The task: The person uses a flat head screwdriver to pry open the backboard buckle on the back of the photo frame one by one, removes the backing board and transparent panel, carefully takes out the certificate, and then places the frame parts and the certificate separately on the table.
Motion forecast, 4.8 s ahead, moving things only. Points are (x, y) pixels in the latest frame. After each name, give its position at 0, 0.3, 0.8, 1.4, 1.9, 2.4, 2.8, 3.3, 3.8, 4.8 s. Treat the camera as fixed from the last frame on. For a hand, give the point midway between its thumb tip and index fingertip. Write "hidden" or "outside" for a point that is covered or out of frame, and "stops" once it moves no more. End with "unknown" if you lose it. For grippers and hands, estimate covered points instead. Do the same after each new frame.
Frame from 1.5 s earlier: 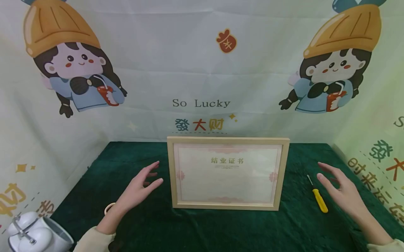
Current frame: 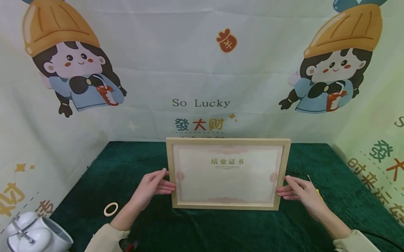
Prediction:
wooden photo frame: (227, 174) (228, 178) (232, 190) (233, 190) (231, 193) stops
left hand: (167, 168) (165, 170) (174, 174) (177, 174) (180, 179) (180, 184) (183, 206) (178, 202) (176, 179) (193, 163)
right hand: (273, 173) (278, 172) (275, 175) (272, 175) (266, 179) (264, 180) (259, 164) (258, 162) (274, 183) (263, 201)

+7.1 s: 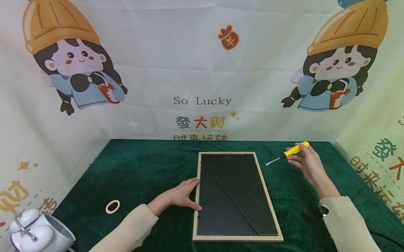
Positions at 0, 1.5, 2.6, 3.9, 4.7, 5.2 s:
yellow-handled screwdriver: (288, 153) (219, 156) (219, 157) (210, 150) (232, 170) (228, 204)
right hand: (285, 142) (222, 148) (221, 149) (206, 143) (229, 160) (228, 189)

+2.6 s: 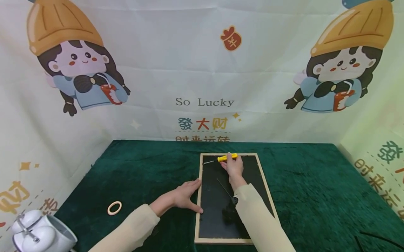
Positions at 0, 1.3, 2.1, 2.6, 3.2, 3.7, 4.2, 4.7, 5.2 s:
yellow-handled screwdriver: (221, 159) (212, 151) (234, 172) (230, 206) (226, 211) (224, 213) (217, 212) (220, 207) (205, 208)
right hand: (223, 150) (208, 144) (231, 161) (230, 191) (228, 197) (225, 200) (214, 202) (218, 194) (195, 205)

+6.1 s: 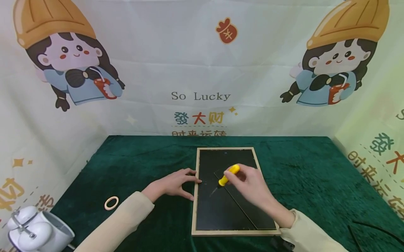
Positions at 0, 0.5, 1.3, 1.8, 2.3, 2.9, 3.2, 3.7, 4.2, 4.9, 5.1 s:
wooden photo frame: (230, 187) (230, 187) (229, 188) (230, 186) (228, 186) (232, 193) (232, 194) (232, 194) (228, 197) stops
yellow-handled screwdriver: (224, 181) (269, 176) (273, 176) (287, 192) (285, 199) (278, 178) (276, 176) (275, 176) (270, 177) (269, 166) (255, 158)
left hand: (194, 185) (193, 185) (198, 198) (186, 166) (178, 164) (174, 190) (174, 191) (176, 194) (174, 200) (176, 191) (177, 191)
right hand: (219, 170) (266, 165) (268, 166) (283, 181) (282, 186) (273, 166) (271, 163) (269, 164) (266, 164) (262, 152) (253, 148)

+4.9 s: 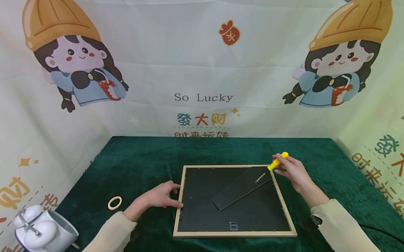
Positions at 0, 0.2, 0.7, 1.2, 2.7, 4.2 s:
yellow-handled screwdriver: (271, 167) (258, 159) (217, 168) (206, 169) (192, 164) (211, 208)
left hand: (179, 191) (180, 191) (181, 191) (181, 189) (181, 190) (186, 166)
right hand: (265, 154) (256, 149) (219, 159) (208, 161) (187, 156) (213, 195)

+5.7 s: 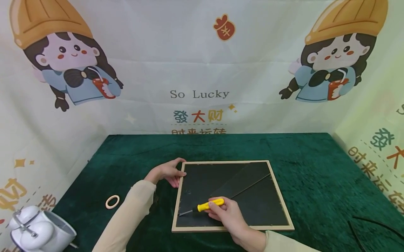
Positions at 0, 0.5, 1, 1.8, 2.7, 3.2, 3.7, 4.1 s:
yellow-handled screwdriver: (201, 207) (197, 207) (195, 200) (189, 202) (196, 200) (187, 200) (191, 200) (177, 197)
right hand: (203, 195) (197, 195) (193, 190) (183, 196) (193, 190) (183, 195) (186, 192) (171, 196)

